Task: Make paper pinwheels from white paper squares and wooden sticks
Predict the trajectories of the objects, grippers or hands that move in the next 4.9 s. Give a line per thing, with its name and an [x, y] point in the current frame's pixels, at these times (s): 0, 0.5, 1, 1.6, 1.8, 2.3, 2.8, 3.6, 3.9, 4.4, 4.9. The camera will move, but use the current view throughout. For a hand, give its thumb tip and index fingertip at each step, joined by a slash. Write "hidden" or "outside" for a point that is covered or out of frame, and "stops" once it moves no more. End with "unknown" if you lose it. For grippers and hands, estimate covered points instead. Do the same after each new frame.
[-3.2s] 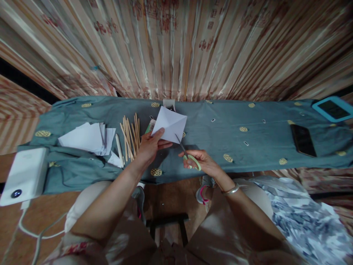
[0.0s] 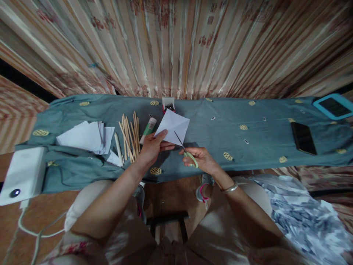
creased white paper square: [172, 127] [172, 128] [173, 127] [166, 122] [168, 124] [181, 144] [181, 145] [171, 131] [164, 128] [161, 122] [164, 124]
green-handled scissors: [185, 150] [184, 150] [185, 150] [190, 154] [200, 145] [203, 134] [199, 137] [187, 137] [187, 138] [183, 154] [181, 153]
left hand: [169, 130]/[169, 133] [170, 130]/[169, 133] [170, 130]/[169, 133] [163, 126]/[162, 127] [164, 128]/[163, 129] [178, 144]/[175, 144] [177, 140]/[174, 143] [176, 139]/[172, 136] [172, 135]/[167, 132] [168, 129]/[163, 127] [171, 131]/[164, 124]
right hand: [182, 161]/[180, 155] [181, 162]/[179, 155] [181, 162]/[180, 156] [189, 164]/[186, 160] [197, 153]/[194, 150] [195, 145]/[195, 137] [193, 150]/[193, 141] [178, 147]/[181, 139] [177, 148]/[180, 140] [178, 163]/[177, 159] [177, 163]/[176, 160]

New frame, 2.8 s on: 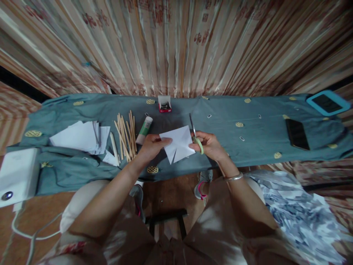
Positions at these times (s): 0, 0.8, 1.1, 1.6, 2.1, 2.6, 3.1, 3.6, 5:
creased white paper square: [177, 144] [167, 130] [160, 127] [156, 121] [160, 123] [160, 123] [161, 123] [161, 123] [165, 125]
green-handled scissors: [195, 135] [183, 135] [183, 136] [179, 153] [178, 152] stops
left hand: [173, 139]/[170, 141] [172, 137]/[169, 135] [168, 133]/[163, 131] [164, 127]/[159, 126] [167, 129]/[160, 122] [167, 130]/[159, 122] [166, 129]/[161, 127] [166, 131]/[162, 131] [169, 134]/[166, 132]
right hand: [189, 148]/[189, 139] [174, 145]/[178, 138] [173, 146]/[177, 139] [174, 162]/[174, 158] stops

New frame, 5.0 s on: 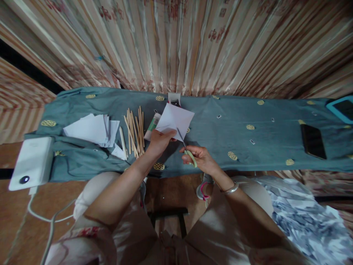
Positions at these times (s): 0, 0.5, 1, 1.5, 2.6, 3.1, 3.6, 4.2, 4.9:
creased white paper square: [175, 122] [176, 123] [177, 123] [177, 124] [176, 123] [171, 121] [171, 120] [189, 144] [200, 131]
green-handled scissors: [186, 148] [186, 148] [186, 148] [186, 148] [186, 148] [183, 149] [202, 139] [209, 128] [225, 121]
left hand: [178, 131]/[175, 130] [179, 132]/[175, 131] [179, 133]/[175, 132] [179, 133]/[175, 132] [180, 132]/[176, 130] [176, 124]/[170, 123] [174, 124]/[168, 120] [189, 146]/[187, 142] [186, 141]/[184, 143]
right hand: [180, 159]/[179, 155] [181, 159]/[180, 154] [181, 158]/[180, 154] [181, 159]/[181, 154] [180, 159]/[181, 153] [178, 164]/[179, 156] [194, 146]/[193, 143] [197, 135]/[200, 129] [212, 124]/[217, 123]

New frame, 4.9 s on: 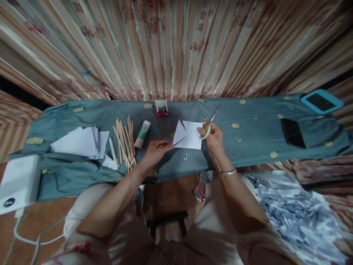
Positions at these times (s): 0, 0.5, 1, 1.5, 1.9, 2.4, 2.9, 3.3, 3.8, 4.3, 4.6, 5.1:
creased white paper square: [188, 135] [184, 131] [162, 126] [150, 121] [155, 123] [156, 124] [156, 123] [157, 124] [159, 125] [161, 126] stops
green-handled scissors: [209, 123] [205, 123] [188, 126] [174, 149] stops
left hand: [175, 145]/[174, 147] [177, 140]/[178, 142] [158, 128]/[162, 126] [144, 123]/[152, 122] [150, 125]/[158, 126] [151, 126]/[158, 126] [151, 126]/[157, 126] [151, 128]/[158, 126] [153, 129]/[159, 127] [156, 129]/[161, 128] stops
right hand: [197, 127]/[202, 126] [192, 127]/[197, 126] [179, 128]/[180, 129] [170, 157]/[169, 155] [170, 160]/[171, 157] stops

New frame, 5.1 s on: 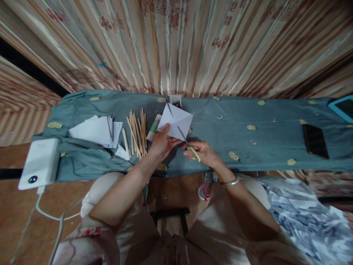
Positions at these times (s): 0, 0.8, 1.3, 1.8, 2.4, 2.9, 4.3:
creased white paper square: [175, 122] [175, 122] [169, 117] [175, 122] [188, 139] [186, 131] [174, 120]
green-handled scissors: [188, 145] [188, 145] [189, 148] [206, 142] [208, 135] [206, 133] [190, 148]
left hand: [171, 123]/[176, 123] [171, 123]/[175, 123] [164, 119]/[168, 120] [169, 122]/[171, 120] [184, 133]/[187, 135] [192, 137]/[190, 136] [168, 122]/[175, 120]
right hand: [182, 156]/[184, 151] [181, 155]/[184, 151] [184, 158]/[186, 157] [200, 148]/[200, 148] [197, 143]/[200, 139] [193, 137]/[198, 135] [184, 156]/[184, 157]

